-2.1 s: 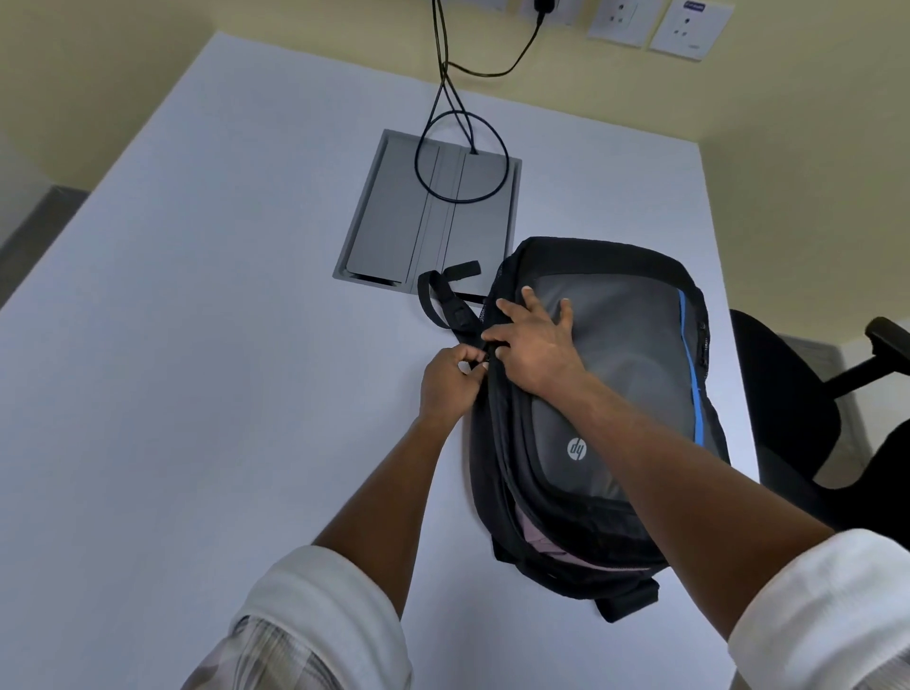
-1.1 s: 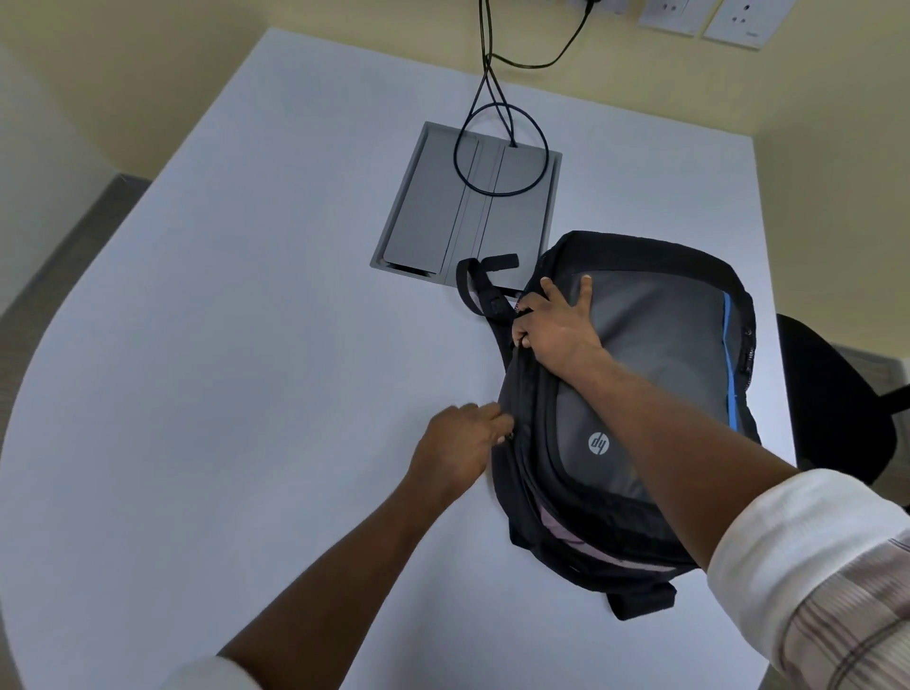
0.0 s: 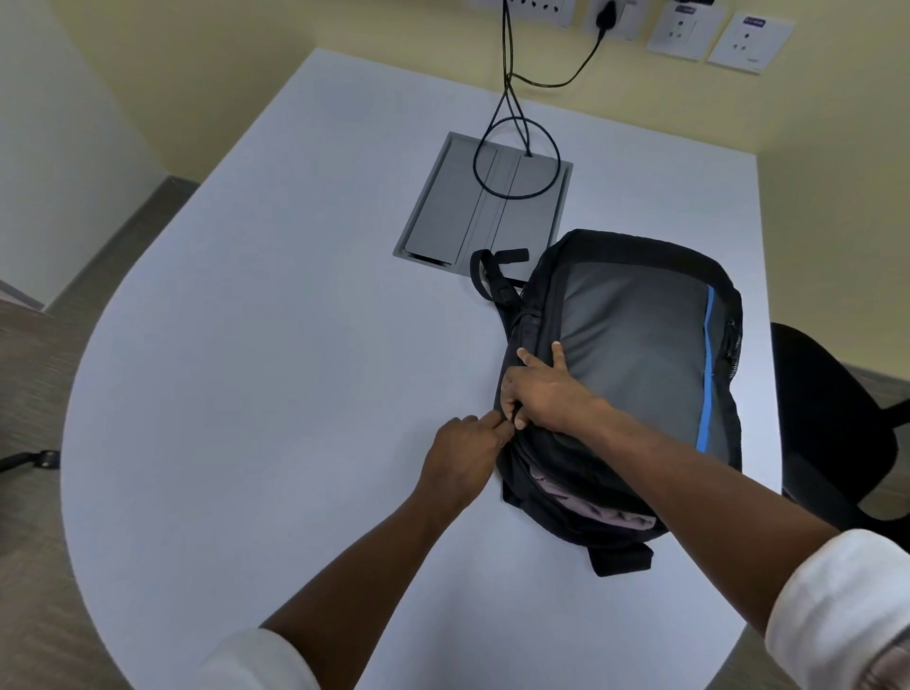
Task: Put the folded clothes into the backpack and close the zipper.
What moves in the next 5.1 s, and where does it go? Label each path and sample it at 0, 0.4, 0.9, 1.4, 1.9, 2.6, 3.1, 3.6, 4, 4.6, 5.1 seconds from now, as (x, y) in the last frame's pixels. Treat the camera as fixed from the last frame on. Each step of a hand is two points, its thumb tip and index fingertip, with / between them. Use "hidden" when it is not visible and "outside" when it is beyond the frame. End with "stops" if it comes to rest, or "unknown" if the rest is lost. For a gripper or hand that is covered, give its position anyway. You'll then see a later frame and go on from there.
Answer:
black and grey backpack with blue stripe: (626, 384) (618, 383) (626, 391) (631, 397) (633, 397) (634, 398) (619, 397) (618, 399) (612, 393) (616, 398) (613, 401)
left hand: (476, 457)/(497, 447) (495, 505)/(505, 504) (515, 494)/(511, 501) (512, 499)/(522, 508) (522, 475)/(529, 499) (530, 474)/(525, 491) (498, 446)/(498, 465) (556, 487)/(545, 490) (572, 538)/(580, 526) (569, 540)/(579, 537) (619, 561)/(617, 536)
right hand: (522, 423)/(515, 419) (512, 405)/(502, 402) (547, 491)/(542, 494) (536, 494)/(524, 494) (542, 496)/(534, 501) (548, 493)/(543, 501) (604, 519)/(605, 534) (624, 538)/(625, 555) (628, 540)/(623, 552) (667, 550)/(657, 558) (670, 550)/(660, 552)

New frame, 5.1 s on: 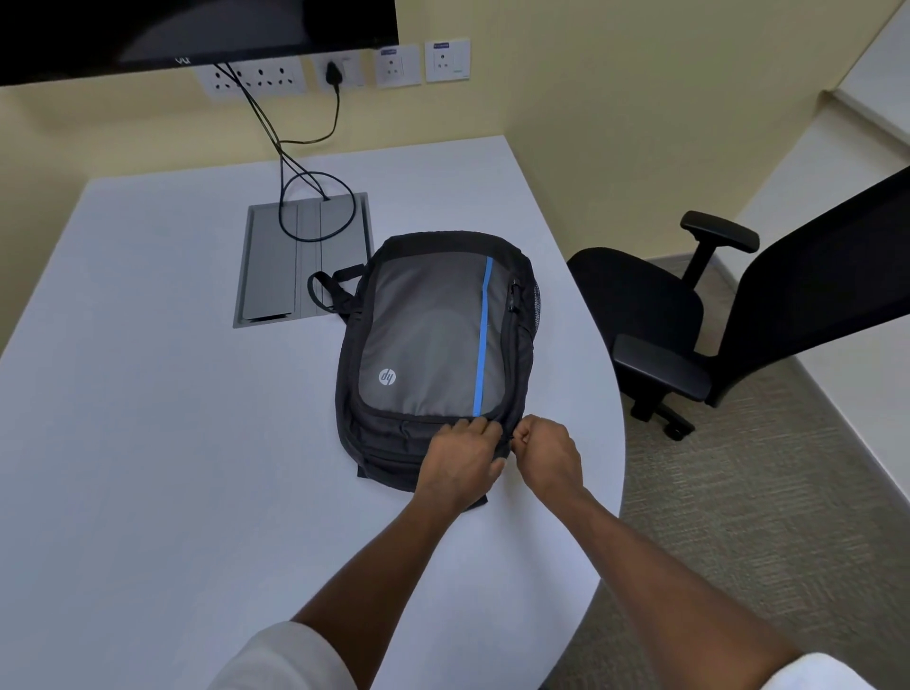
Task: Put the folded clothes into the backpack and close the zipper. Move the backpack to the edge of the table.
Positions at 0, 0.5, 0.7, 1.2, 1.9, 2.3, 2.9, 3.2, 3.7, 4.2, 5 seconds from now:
black and grey backpack with blue stripe: (437, 354) (438, 353) (439, 354) (440, 355) (441, 354) (449, 355) (454, 349) (450, 354) (446, 359) (449, 352) (468, 251)
left hand: (494, 471)/(484, 453) (485, 436)/(484, 441) (484, 437)/(483, 442) (485, 441)/(481, 446) (455, 413)/(459, 410) (462, 365)/(445, 328) (424, 342)/(415, 326) (412, 344)/(362, 343) (392, 332)/(360, 363) (383, 335)/(368, 359) (406, 238)/(398, 247)
right hand: (527, 442)/(521, 448) (533, 422)/(532, 429) (544, 398)/(542, 406) (559, 353)/(551, 359) (559, 388)/(554, 393) (535, 371)/(540, 364) (509, 343)/(534, 325) (502, 339)/(528, 324) (498, 331)/(512, 336) (499, 320)/(505, 304) (514, 226)/(513, 207)

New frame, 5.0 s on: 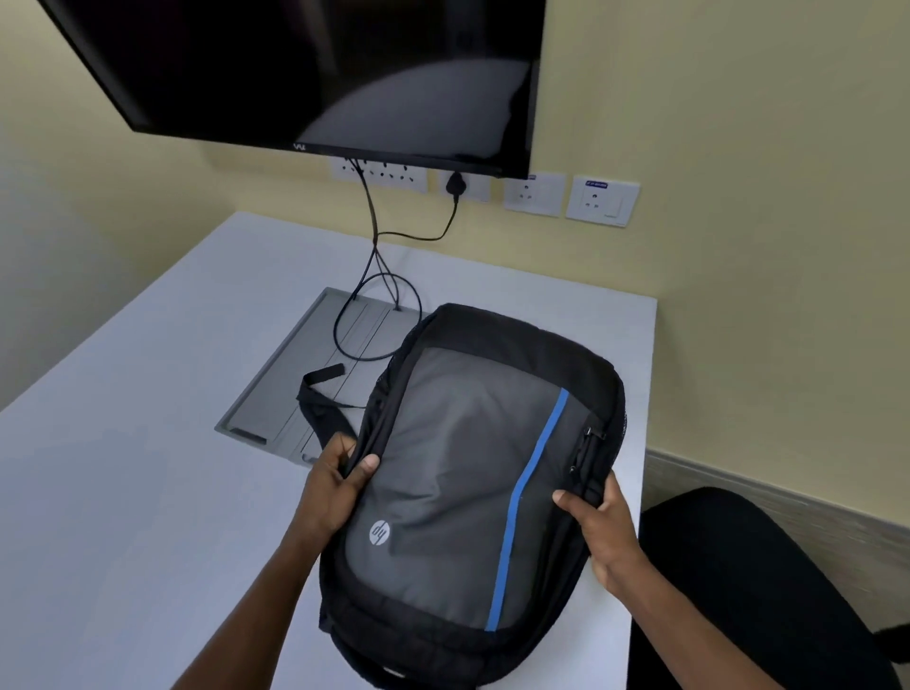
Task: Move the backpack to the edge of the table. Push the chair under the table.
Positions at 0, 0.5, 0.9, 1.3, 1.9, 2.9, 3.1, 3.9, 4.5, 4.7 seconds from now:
black and grey backpack with blue stripe: (471, 495) (525, 384) (528, 378) (526, 378) (535, 371) (518, 352) stops
black office chair: (754, 598) (754, 598) (754, 598) (754, 598) (754, 598) (754, 598) (754, 598) outside outside outside
left hand: (378, 458)/(355, 470) (448, 341)/(437, 350) (459, 335)/(449, 343) (466, 335)/(446, 339) (500, 357)/(474, 335) outside outside unknown
right hand: (553, 496)/(572, 459) (605, 364)/(624, 331) (604, 355)/(630, 329) (598, 355)/(633, 339) (595, 378)/(632, 366) outside outside unknown

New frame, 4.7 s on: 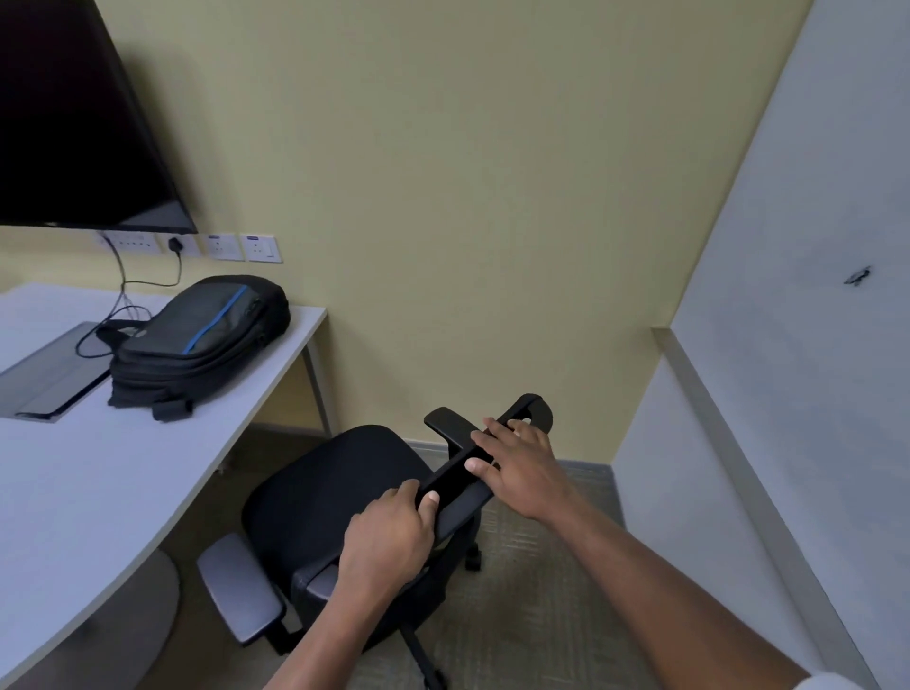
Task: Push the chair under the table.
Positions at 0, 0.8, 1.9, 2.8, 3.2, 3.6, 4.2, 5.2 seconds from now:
black office chair: (391, 534) (449, 520) (392, 450) (355, 410) (341, 386) (331, 361) (335, 343) (326, 333)
left hand: (431, 485)/(425, 490) (408, 489)/(409, 529) (349, 426)/(352, 437) (298, 389)/(297, 392) (287, 368)/(286, 372) (282, 348)/(284, 354) (279, 333)/(278, 343) (269, 321)/(275, 331)
right hand: (465, 459)/(474, 432) (489, 432)/(490, 439) (414, 378)/(407, 385) (356, 345)/(350, 354) (337, 326)/(329, 336) (321, 307)/(313, 318) (318, 295)/(313, 309) (312, 281)/(306, 294)

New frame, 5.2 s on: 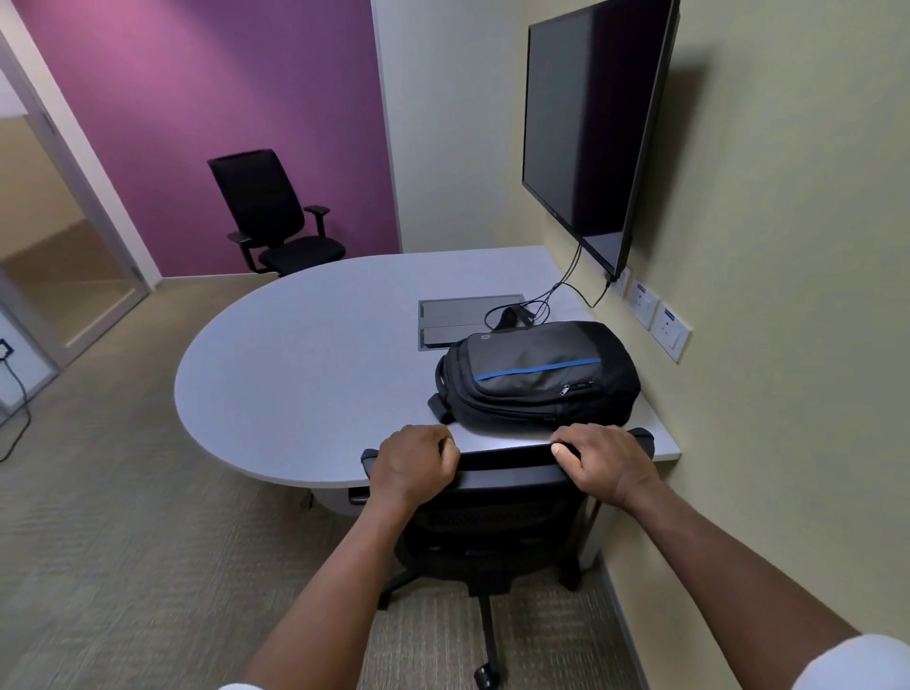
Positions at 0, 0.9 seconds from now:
right hand: (556, 443)/(553, 445) (529, 446)/(535, 444)

